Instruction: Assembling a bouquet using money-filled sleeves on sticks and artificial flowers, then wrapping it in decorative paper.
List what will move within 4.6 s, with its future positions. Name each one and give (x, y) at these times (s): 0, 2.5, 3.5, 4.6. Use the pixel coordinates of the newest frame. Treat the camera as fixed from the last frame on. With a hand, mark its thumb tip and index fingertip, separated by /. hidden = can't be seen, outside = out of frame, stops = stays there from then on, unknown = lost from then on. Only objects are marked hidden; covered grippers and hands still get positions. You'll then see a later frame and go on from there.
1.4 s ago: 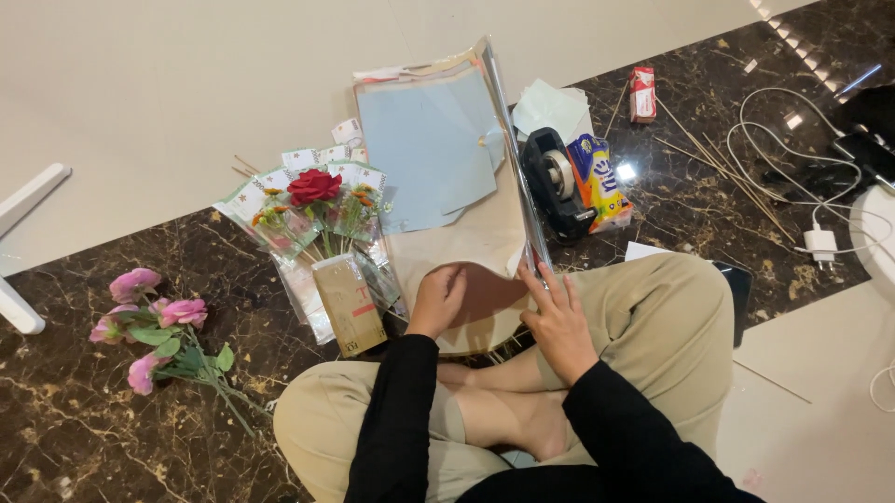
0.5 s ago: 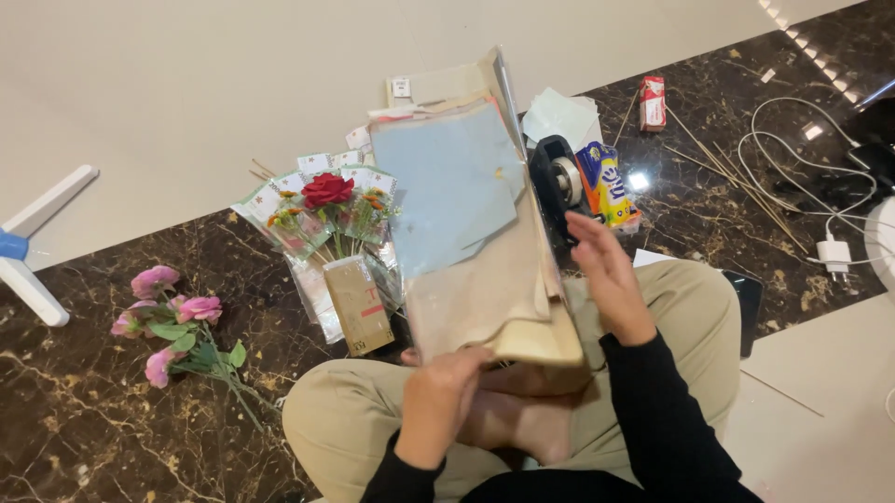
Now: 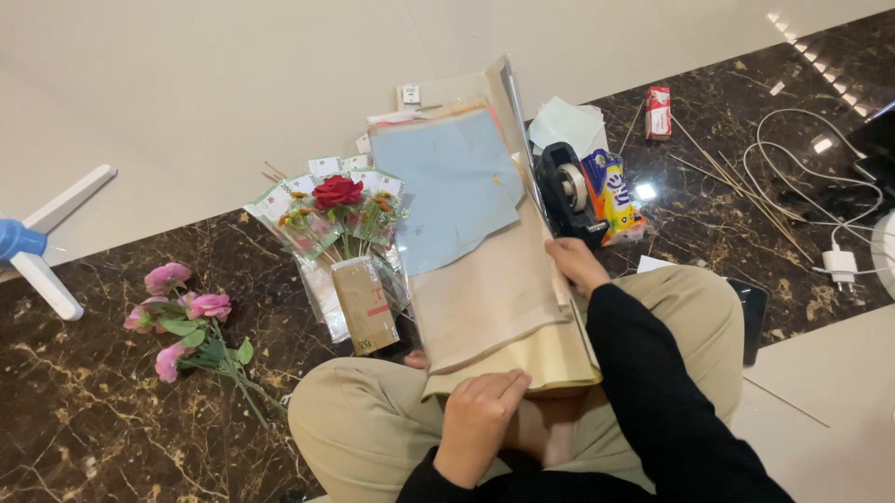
peach wrapping paper with gold border: (520, 356) (377, 366) (430, 320) (533, 333)
plastic pack of blue and colored papers: (466, 231) (435, 150) stops
left hand: (519, 397)/(526, 374) (325, 474)/(263, 438) (400, 403)/(377, 392) (455, 342)/(426, 319)
right hand: (551, 245)/(549, 248) (449, 435)/(427, 359) (649, 348)/(650, 330) (623, 318)/(618, 301)

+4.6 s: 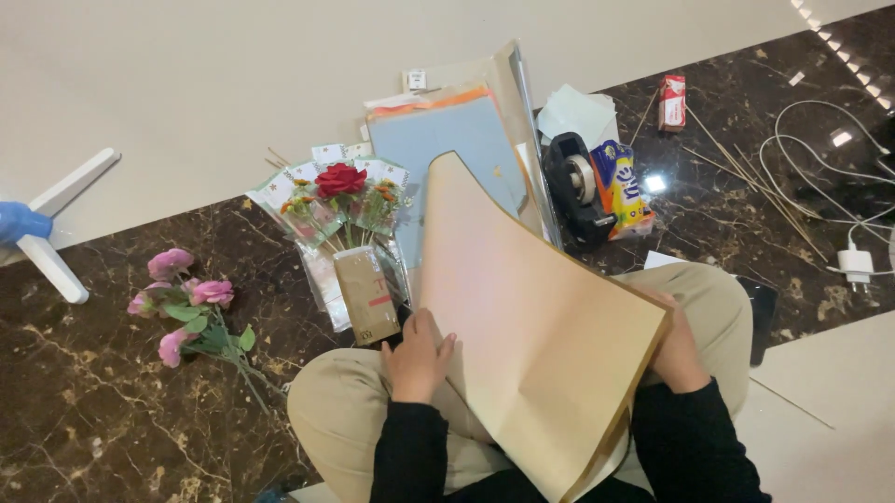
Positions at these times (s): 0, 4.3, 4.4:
peach wrapping paper with gold border: (531, 328) hidden (200, 448)
plastic pack of blue and colored papers: (434, 147) (465, 229) (467, 229)
right hand: (623, 315)/(618, 298) (569, 252)/(564, 258) (567, 253)/(558, 258)

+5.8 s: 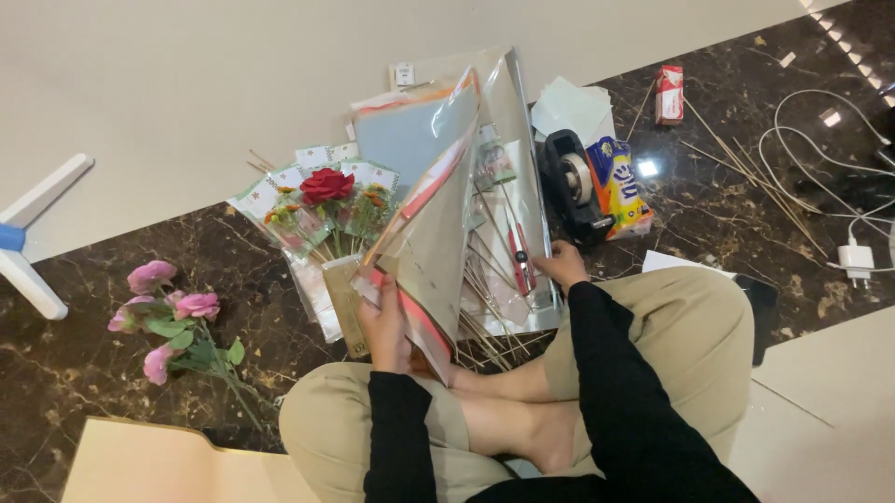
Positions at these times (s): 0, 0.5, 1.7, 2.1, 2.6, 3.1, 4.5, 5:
plastic pack of blue and colored papers: (420, 217) (421, 215) (427, 210) (435, 202) (473, 219) (360, 136) stops
clear plastic pack of beige and white sheets: (512, 182) (515, 180) (533, 181) (574, 155) (655, 140) (551, 171) (466, 216) (464, 216)
left hand: (394, 276)/(387, 274) (395, 276)/(387, 277) (403, 285)/(391, 279) (453, 283)/(453, 288) (554, 326)/(549, 303) (494, 279)/(467, 243) unknown
right hand: (536, 260)/(550, 247) (533, 261)/(538, 248) (578, 200)/(578, 193) (640, 164)/(640, 149) (754, 92)/(761, 53) (655, 178)/(658, 156) (558, 264)/(569, 236) (556, 258)/(568, 234)

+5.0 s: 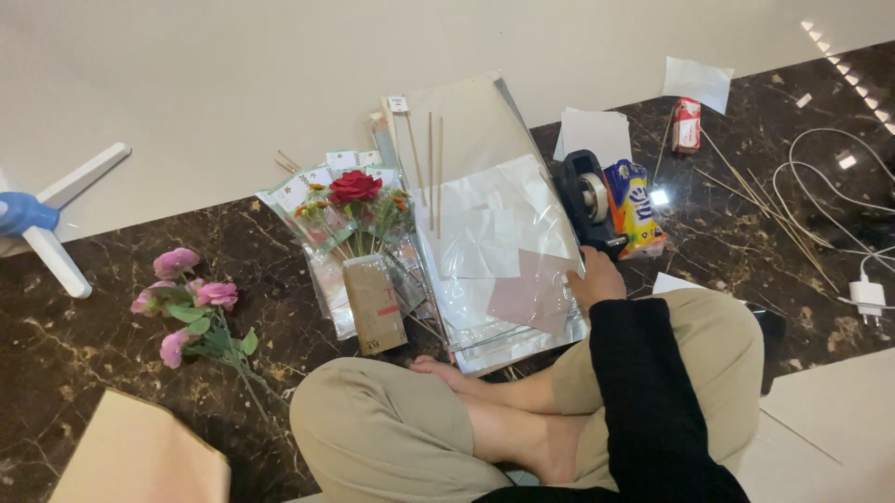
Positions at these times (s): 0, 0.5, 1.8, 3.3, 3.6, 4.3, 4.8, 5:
peach wrapping paper with gold border: hidden hidden (484, 255) (509, 247) (512, 246) (495, 264) (491, 273) (482, 278)
clear plastic pack of beige and white sheets: (480, 226) (461, 104) stops
right hand: (569, 274)/(583, 251) (530, 279)/(527, 263) (531, 273)/(551, 244) (476, 317)/(479, 298) (494, 311)/(495, 304) (680, 258)/(684, 258) (680, 265)/(685, 263) (671, 270)/(676, 264)

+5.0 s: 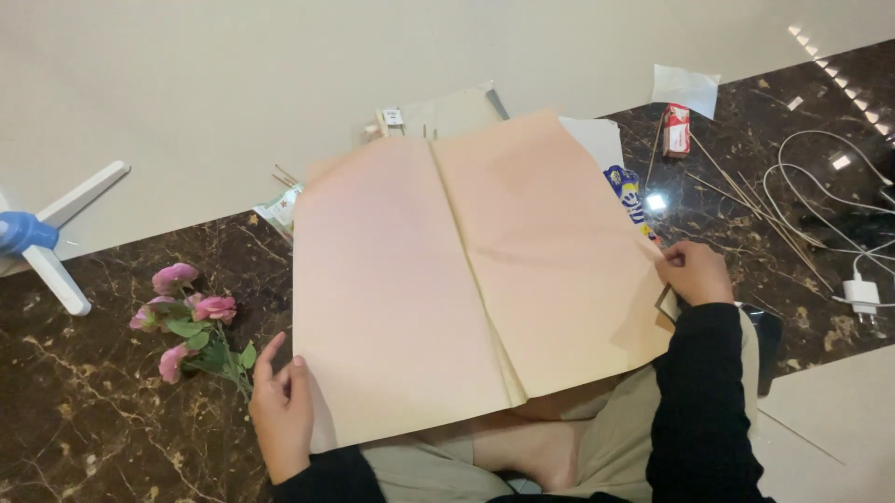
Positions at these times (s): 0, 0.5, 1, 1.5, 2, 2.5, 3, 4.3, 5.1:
peach wrapping paper with gold border: (475, 275) (478, 265) (486, 264) (488, 263) (486, 259) (483, 262) (483, 263) (473, 258) (454, 257)
money bouquet with red rose and cardboard base: (280, 214) (280, 214) (324, 233) (330, 231) (245, 267) (247, 287) (254, 295) stops
left hand: (298, 366)/(280, 338) (361, 303)/(356, 303) (361, 297)/(345, 292) (364, 297)/(339, 285) (267, 310)/(253, 318) (284, 304)/(261, 302) (397, 302)/(374, 312) (488, 301)/(479, 272) (512, 313)/(515, 290)
right hand: (664, 268)/(668, 262) (638, 277)/(645, 266) (642, 276)/(647, 263) (641, 276)/(646, 264) (641, 276)/(646, 264) (635, 278)/(642, 267) (637, 277)/(643, 265) (634, 265)/(637, 249) (514, 285)/(509, 265)

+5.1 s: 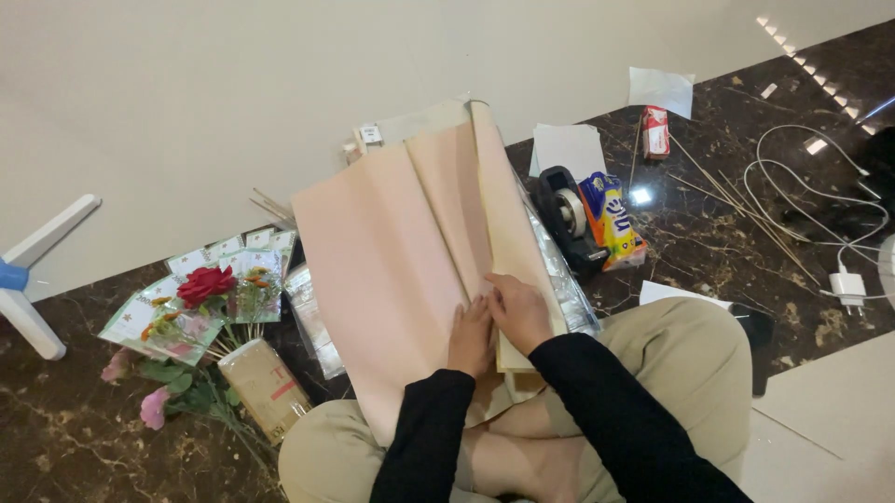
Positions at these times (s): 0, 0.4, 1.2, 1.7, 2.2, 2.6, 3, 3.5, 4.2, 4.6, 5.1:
peach wrapping paper with gold border: (434, 272) (429, 275) (427, 275) (417, 273) (417, 274) (417, 273) (423, 270) (425, 257) stops
left hand: (496, 324)/(498, 300) (486, 332)/(478, 312) (363, 337)/(316, 327) (308, 352)/(280, 329) (333, 372)/(282, 325) (333, 376)/(313, 332) (345, 350)/(358, 325) (463, 320)/(439, 293) (460, 373)/(465, 324) (456, 374)/(469, 327) (465, 367)/(465, 321)
right hand: (494, 297)/(488, 277) (497, 293)/(483, 275) (478, 321)/(485, 285) (474, 316)/(485, 276) (465, 327)/(474, 278) (465, 331)/(441, 306) (458, 336)/(440, 310) (486, 334)/(467, 309) (478, 294)/(474, 276) (473, 322)/(476, 309) (478, 311)/(476, 297)

